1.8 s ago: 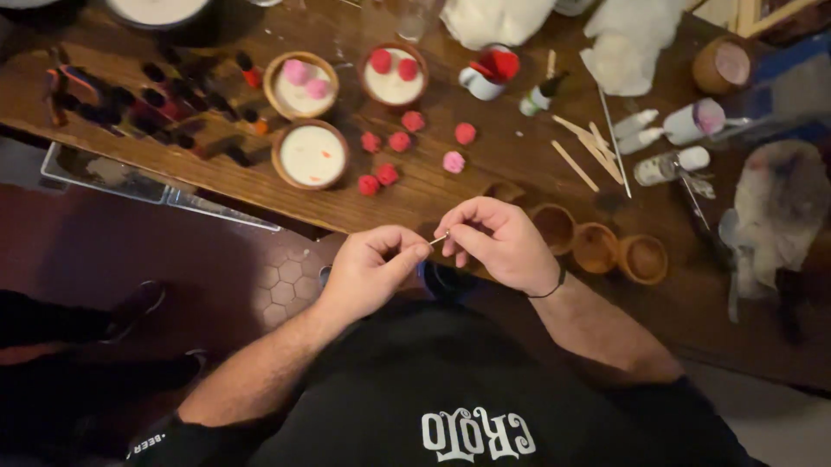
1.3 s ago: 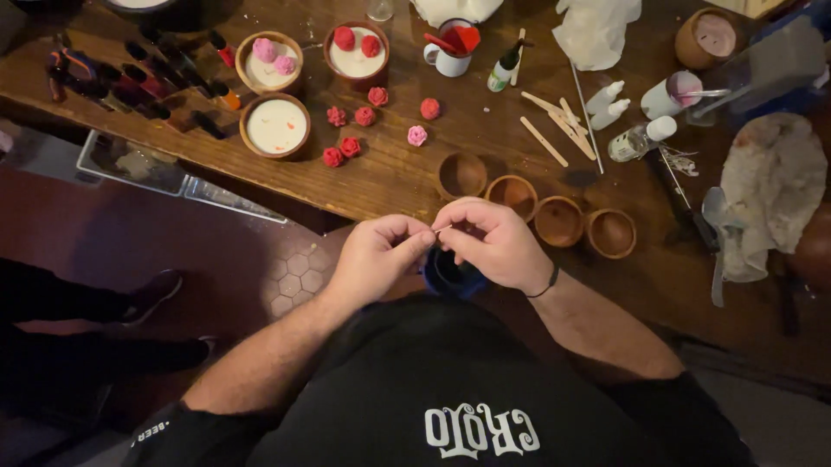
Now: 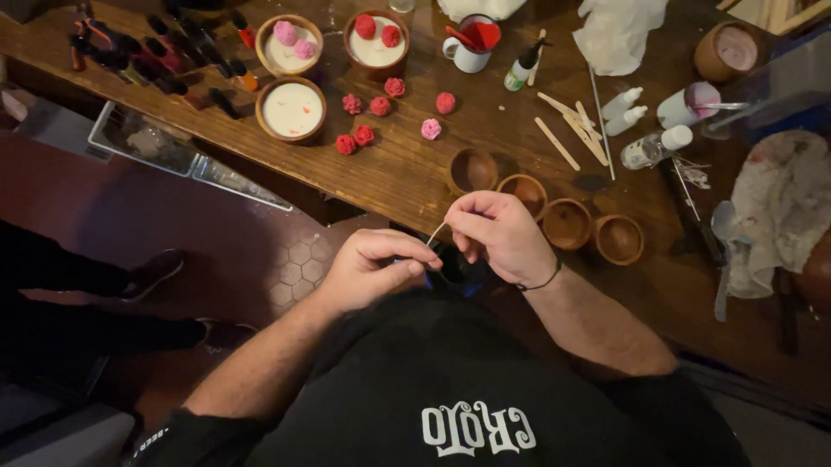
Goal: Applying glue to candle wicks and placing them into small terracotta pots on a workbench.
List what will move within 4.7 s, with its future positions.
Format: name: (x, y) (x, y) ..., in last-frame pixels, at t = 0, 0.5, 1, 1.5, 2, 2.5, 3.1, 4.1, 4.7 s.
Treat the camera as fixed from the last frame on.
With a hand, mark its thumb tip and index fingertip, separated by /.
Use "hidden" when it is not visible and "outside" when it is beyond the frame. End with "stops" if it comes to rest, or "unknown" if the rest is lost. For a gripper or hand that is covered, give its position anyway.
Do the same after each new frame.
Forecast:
long white wick with metal tab: (435, 233) (288, 214) (138, 208) (81, 192) (151, 124) (353, 108) (387, 109) (394, 100) (390, 99)
blue and orange pliers: (86, 29) (86, 29) (86, 29) outside outside (510, 105) (458, 156) (432, 146) (426, 147)
left hand: (425, 268)/(435, 259) (283, 248)/(290, 240) (124, 237)/(135, 230) (65, 221)/(72, 215) (139, 162)/(148, 163) (351, 156)/(361, 141) (389, 158)/(400, 146) (387, 149)/(395, 135) (390, 145)/(395, 128)
right hand: (448, 215)/(448, 223) (350, 203)/(339, 194) (101, 23)/(121, 24) outside outside (526, 93)/(478, 81) (458, 177)/(442, 141) (431, 167)/(425, 146) (419, 168)/(425, 155)

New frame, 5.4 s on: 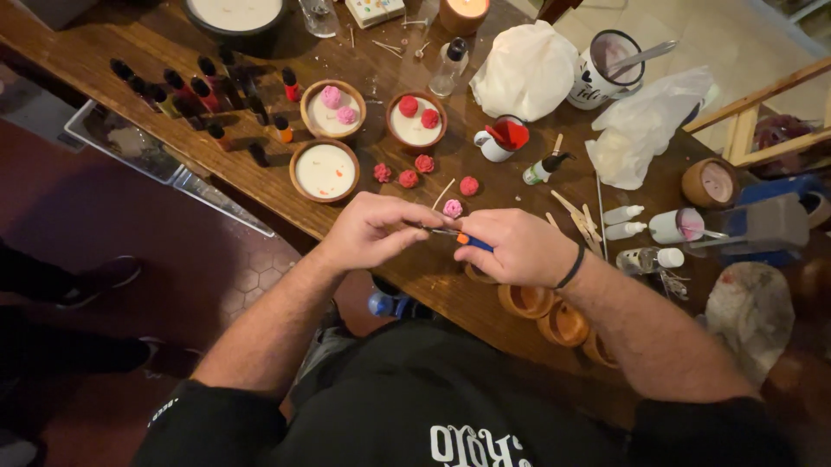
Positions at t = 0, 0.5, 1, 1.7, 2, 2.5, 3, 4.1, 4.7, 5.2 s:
long white wick with metal tab: (443, 196) (436, 231) (478, 293) (493, 338) (495, 261) stops
blue and orange pliers: (465, 239) (519, 220) (526, 224) stops
short white wick with metal tab: (422, 49) (422, 49) (422, 49) (422, 49) (422, 49) (422, 49) (422, 49) (383, 63) (458, 207) (555, 309)
left hand: (432, 236)/(443, 223) (421, 263)/(434, 267) (460, 318)/(467, 328) (465, 352)/(489, 344) (429, 336)/(449, 309) (390, 334)/(398, 333) (274, 276)/(257, 290) (215, 168)/(232, 184) (461, 222)/(460, 225) (547, 322)/(550, 322)
right hand: (456, 253)/(452, 238) (517, 230)/(526, 215) (497, 304)/(489, 278) (514, 330)/(511, 330) (514, 259)/(511, 253) (541, 234)/(535, 219) (439, 87)/(439, 82) (384, 58)/(379, 62) (460, 202)/(457, 200) (567, 308)/(571, 303)

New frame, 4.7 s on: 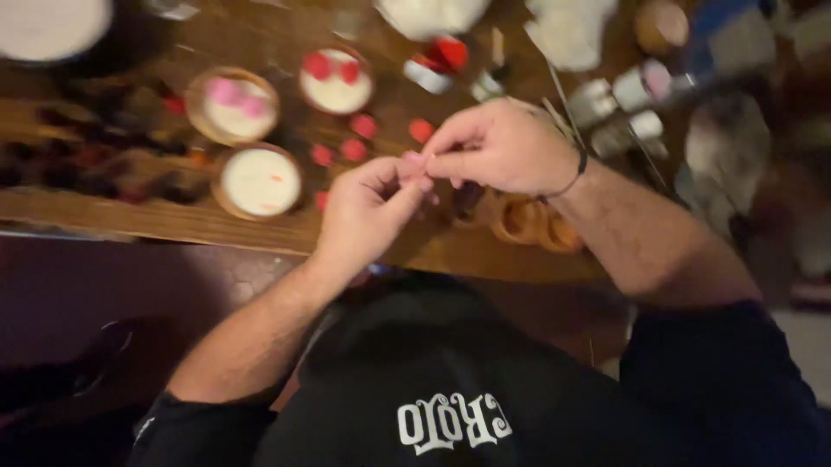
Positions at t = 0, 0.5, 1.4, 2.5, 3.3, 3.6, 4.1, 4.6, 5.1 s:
short white wick with metal tab: (423, 166) (556, 229) (566, 226) hidden hidden hidden (576, 233) stops
slightly curved white wick: outside outside outside outside hidden hidden (393, 256) (401, 243) (414, 242)
left hand: (432, 181)/(433, 184) (553, 245)/(556, 244) (468, 303)/(467, 278) (246, 289)/(246, 295) (218, 294)/(212, 302) (255, 281)/(264, 274) (389, 258)/(380, 260) (379, 242)/(380, 237) (403, 266)/(405, 258)
right hand: (424, 163)/(420, 161) (569, 226)/(572, 220) (581, 227)/(582, 219) (279, 1)/(284, 8) outside (347, 192)/(338, 196) (404, 262)/(399, 252) (426, 254)/(425, 248) (414, 266)/(413, 257)

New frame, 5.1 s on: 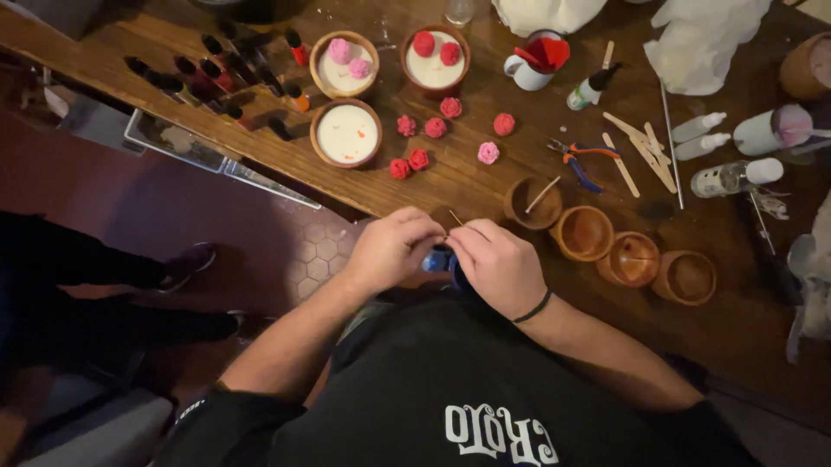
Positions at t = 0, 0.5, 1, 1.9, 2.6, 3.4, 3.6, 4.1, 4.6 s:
slightly curved white wick: (456, 218) (453, 214) (460, 210) (459, 201) (446, 199) stops
left hand: (440, 240)/(444, 233) (378, 217)/(381, 212) (330, 211)/(331, 203) (318, 200)/(317, 197) (312, 193)/(310, 193) (309, 194)/(309, 198) stops
right hand: (449, 241)/(452, 232) (463, 224)/(467, 223) (471, 230)/(473, 227) (467, 217)/(471, 220) (417, 89)/(432, 92) outside outside outside (355, 10)/(350, 14)

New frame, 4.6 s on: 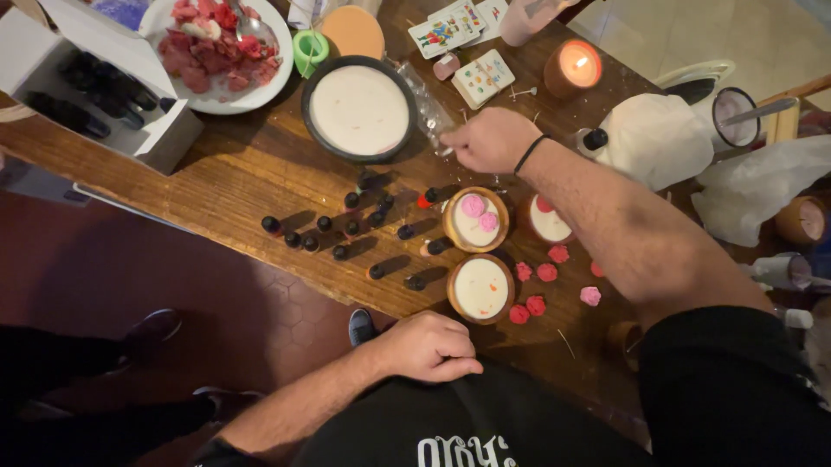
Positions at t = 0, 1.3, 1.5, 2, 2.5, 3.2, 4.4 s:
right hand: (459, 145)/(444, 141) (447, 141)/(434, 139) (445, 144)/(453, 145) (447, 150)/(454, 145) (449, 154)/(455, 147) (453, 145)/(466, 143) (448, 153)/(451, 146)

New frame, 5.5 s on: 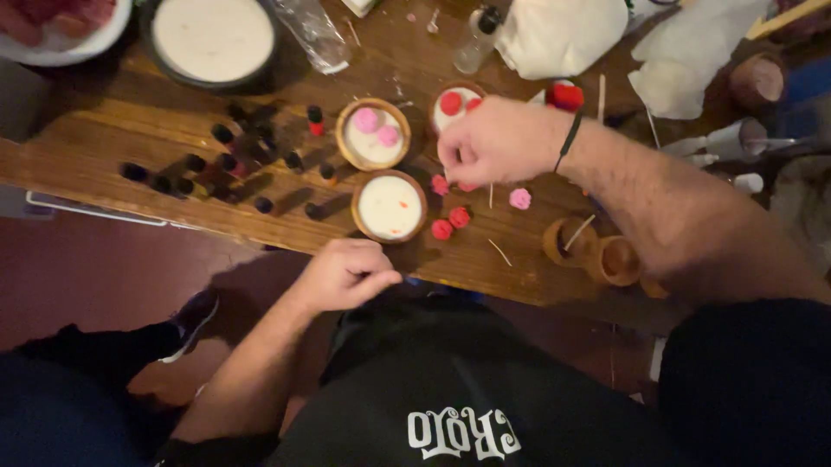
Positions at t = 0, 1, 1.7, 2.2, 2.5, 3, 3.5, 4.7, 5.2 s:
blue and orange pliers: hidden (609, 187) (609, 187) (609, 187) (609, 187) (609, 187) (609, 187) (606, 232) (583, 243)
straight white wick: (491, 196) (535, 248) (509, 232) (527, 235) (529, 228) (540, 220) (547, 217) (563, 205) (568, 217)
small round metal wick tab: hidden hidden hidden hidden hidden (533, 234) hidden (554, 233) (558, 248)
left hand: (402, 275)/(389, 284) (508, 265)/(503, 252) (504, 249)/(500, 243) (519, 247)/(514, 243) (520, 235)/(515, 231) (535, 240)/(544, 218) (545, 250)/(555, 233) (562, 239)/(580, 219) (565, 255)/(584, 234)
right hand: (451, 178)/(456, 168) (536, 232)/(525, 229) (547, 229)/(543, 225) (539, 227)/(533, 223) (543, 216)/(537, 215) (554, 196)/(545, 201) (556, 200)/(547, 202) (610, 243)/(588, 215) (578, 253)/(566, 241)

